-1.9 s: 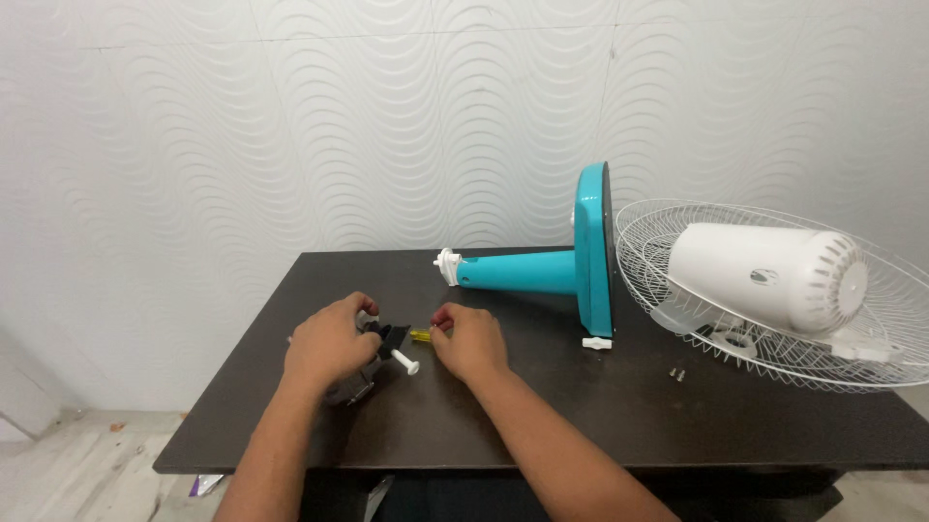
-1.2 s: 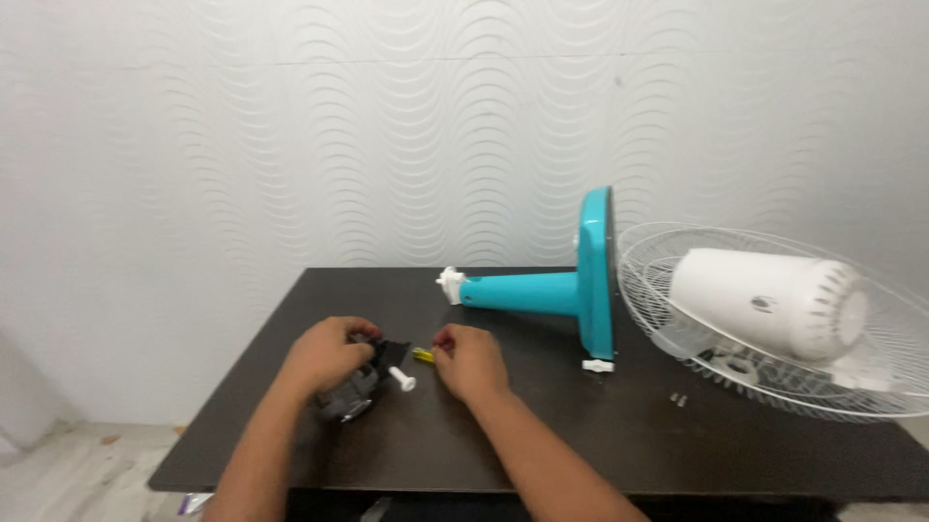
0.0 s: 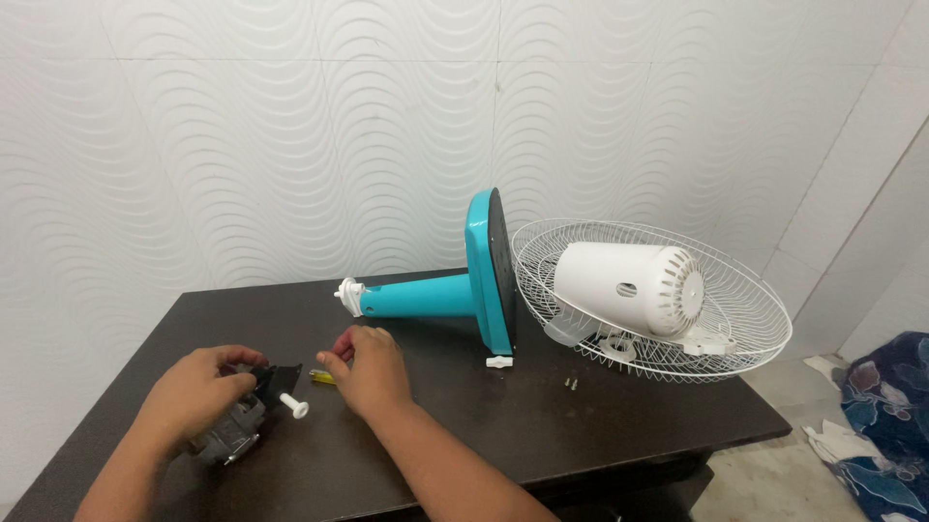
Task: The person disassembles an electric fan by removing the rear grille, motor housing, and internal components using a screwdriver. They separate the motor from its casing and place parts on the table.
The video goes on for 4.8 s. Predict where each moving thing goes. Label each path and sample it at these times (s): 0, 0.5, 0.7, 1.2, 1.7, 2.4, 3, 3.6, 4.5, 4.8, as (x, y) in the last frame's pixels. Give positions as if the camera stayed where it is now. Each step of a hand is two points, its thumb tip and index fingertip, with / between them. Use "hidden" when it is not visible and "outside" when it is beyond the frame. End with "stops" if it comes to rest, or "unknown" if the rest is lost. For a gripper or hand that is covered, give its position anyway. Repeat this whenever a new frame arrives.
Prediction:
right hand: (320, 356)/(340, 358) (326, 361)/(336, 358) (317, 368)/(337, 363) (318, 365)/(334, 360) (329, 366)/(330, 360) (319, 368)/(334, 364) (358, 351)/(361, 342) (601, 399)/(608, 390) (595, 393)/(603, 388) (600, 399)/(610, 393)

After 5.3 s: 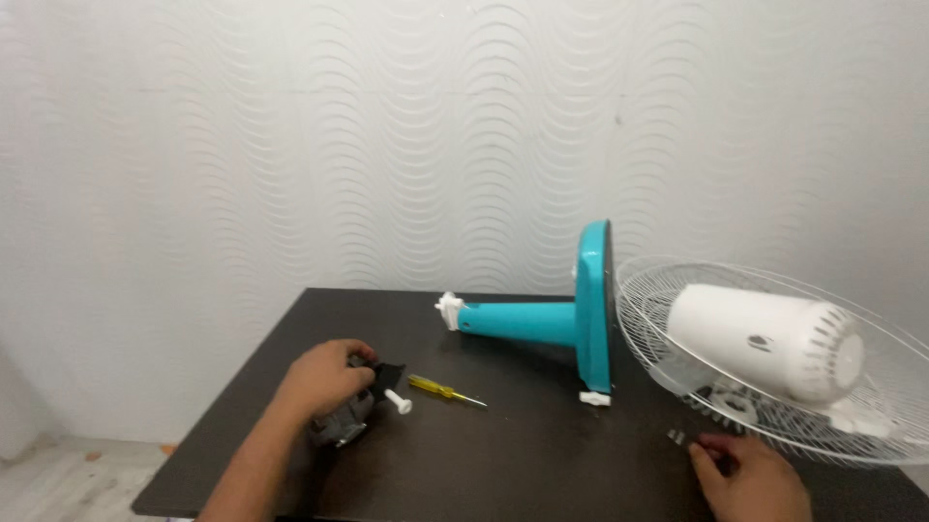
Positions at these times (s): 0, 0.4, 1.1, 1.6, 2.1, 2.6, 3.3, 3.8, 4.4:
grey metal fan motor: (343, 415) (348, 407) (350, 404) (356, 398) (351, 393) (357, 390) stops
black gearbox cover with white knob: (390, 387) (401, 382) (404, 380) (401, 374) (388, 369) (385, 364) (389, 378) (413, 369) (477, 355)
left hand: (367, 378)/(370, 357) (368, 373)/(373, 358) (371, 373)/(376, 353) (377, 363)/(382, 347) (371, 356)/(377, 344) (375, 354)/(377, 339) (383, 360)/(384, 345) stops
right hand: (698, 454)/(712, 446) (699, 441)/(711, 439) (717, 448)/(726, 443) (483, 477)/(502, 474) (424, 345)/(442, 364) (401, 383)/(417, 344) (412, 389)/(411, 355) (431, 373)/(432, 354) (489, 362)/(489, 352)

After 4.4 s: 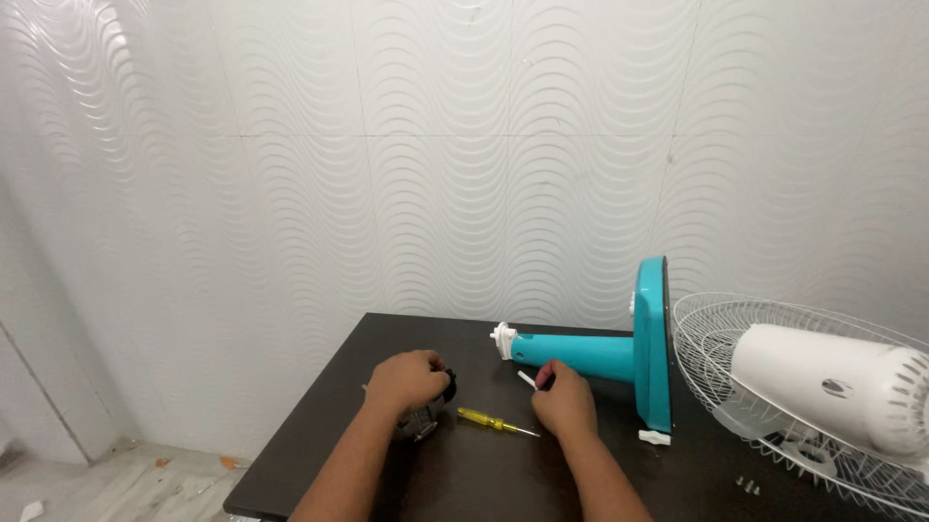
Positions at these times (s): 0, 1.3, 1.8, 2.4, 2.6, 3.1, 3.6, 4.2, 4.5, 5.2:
black gearbox cover with white knob: (540, 383) (682, 478) (686, 445) stops
teal fan stand: (627, 357) (627, 357) (631, 354) (594, 344) stops
left hand: (441, 379)/(438, 367) (442, 376)/(439, 363) (446, 377)/(440, 364) (449, 377)/(446, 366) (448, 378)/(445, 366) (448, 380)/(442, 368) (430, 357)/(435, 357) (435, 376)/(429, 347) (445, 380)/(442, 358) (435, 360)/(429, 371)
right hand: (540, 393)/(540, 383) (688, 458)/(706, 432) (630, 393)/(683, 351) (606, 394)/(649, 346) (603, 440)/(632, 394) (647, 518)/(648, 489) (526, 433)/(528, 424) (463, 393)/(468, 380) (456, 398)/(460, 381) (448, 422)/(457, 407)

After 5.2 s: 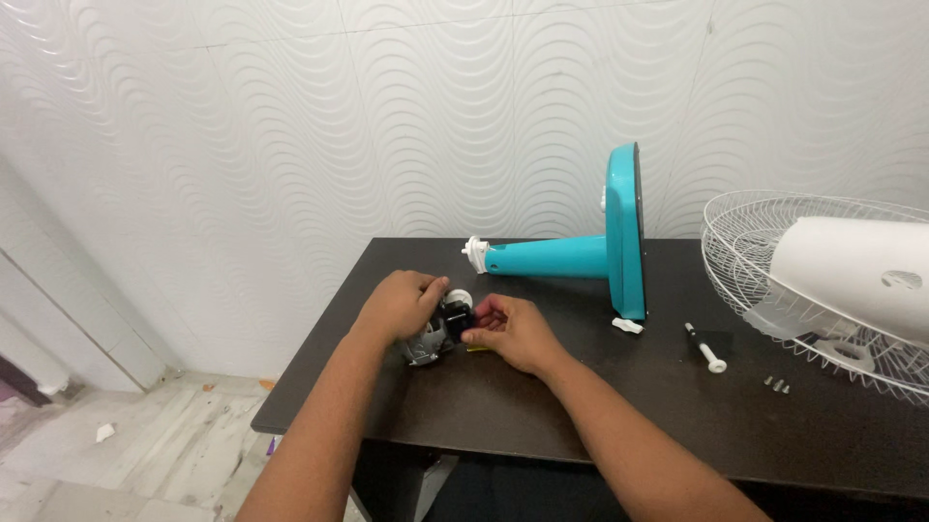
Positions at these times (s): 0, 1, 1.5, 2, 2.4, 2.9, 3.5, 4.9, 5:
grey metal fan motor: (434, 331) (427, 295) (422, 301) (426, 305) (432, 305) (438, 307) (427, 296) stops
yellow screwdriver: (478, 348) (478, 348) (486, 353) (486, 353) (484, 350) (482, 326) (423, 331) stops
left hand: (446, 278)/(442, 290) (400, 265)/(407, 273) (401, 271)/(399, 273) (396, 275)/(401, 282) (415, 287)/(413, 267) (437, 331)/(437, 281) (410, 290)/(412, 274) stops
right hand: (464, 337)/(472, 323) (480, 313)/(502, 318) (463, 369)/(474, 346) (484, 347)/(484, 322) (484, 343)/(501, 332) (474, 321)/(491, 318) (444, 333)/(450, 324) stops

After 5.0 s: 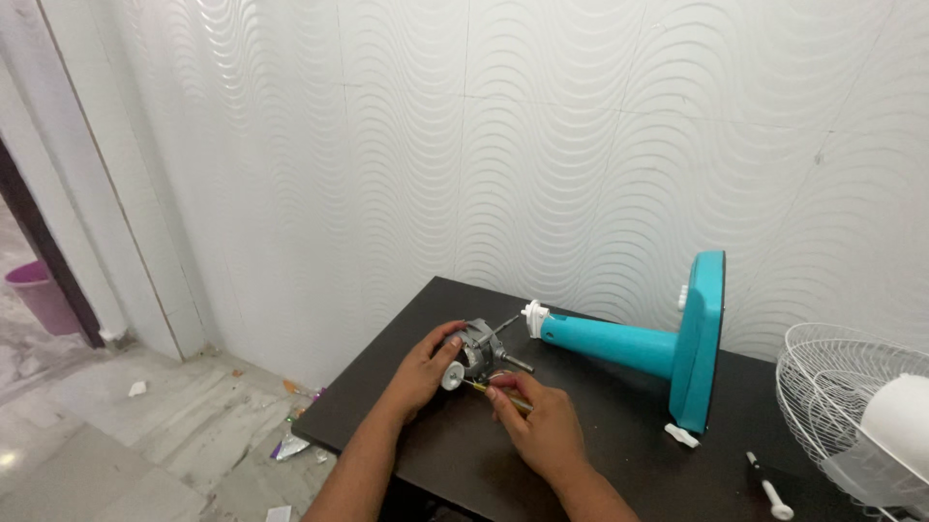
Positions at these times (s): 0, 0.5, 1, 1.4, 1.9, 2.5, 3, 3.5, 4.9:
right hand: (492, 394)/(495, 387) (493, 389)/(494, 387) (493, 381)/(492, 384) (509, 375)/(503, 384) (510, 371)/(503, 384) (504, 377)/(499, 387) (496, 392)/(500, 396) (502, 388)/(508, 378) (506, 384)/(506, 388)

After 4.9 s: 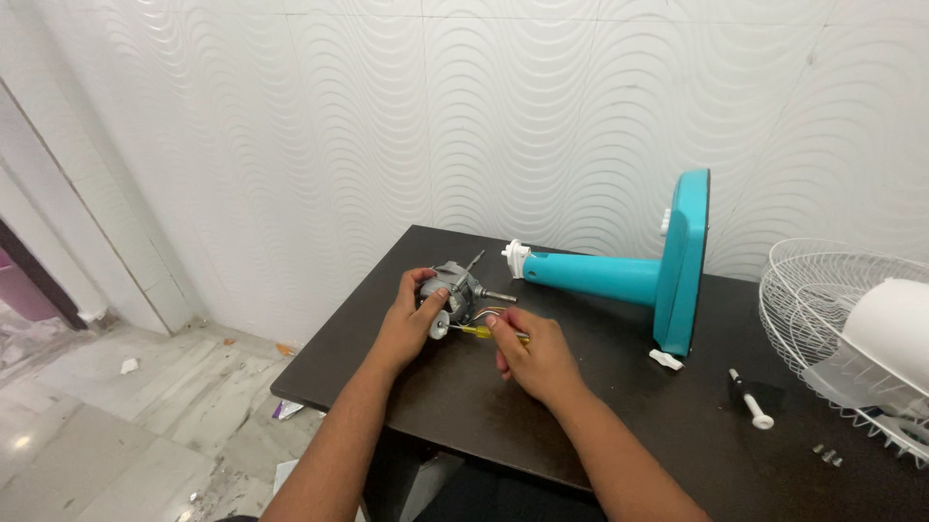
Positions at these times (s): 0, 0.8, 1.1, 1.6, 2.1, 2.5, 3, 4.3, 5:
grey metal fan motor: (451, 293) (453, 293) (453, 292) (454, 294) (469, 296) stops
yellow screwdriver: (486, 334) (489, 334) (487, 333) (471, 356) (471, 364) stops
left hand: (442, 291)/(433, 274) (443, 290)/(434, 274) (443, 290)/(433, 273) (442, 289)/(433, 273) (461, 304)/(453, 277) (470, 309)/(458, 279) stops
right hand: (487, 325)/(489, 329) (487, 329)/(489, 329) (486, 331)/(488, 317) (474, 356)/(479, 347) (464, 342)/(474, 336) (468, 341)/(477, 337) (468, 340)/(476, 338) (470, 337)/(478, 335) (469, 336)/(472, 343)

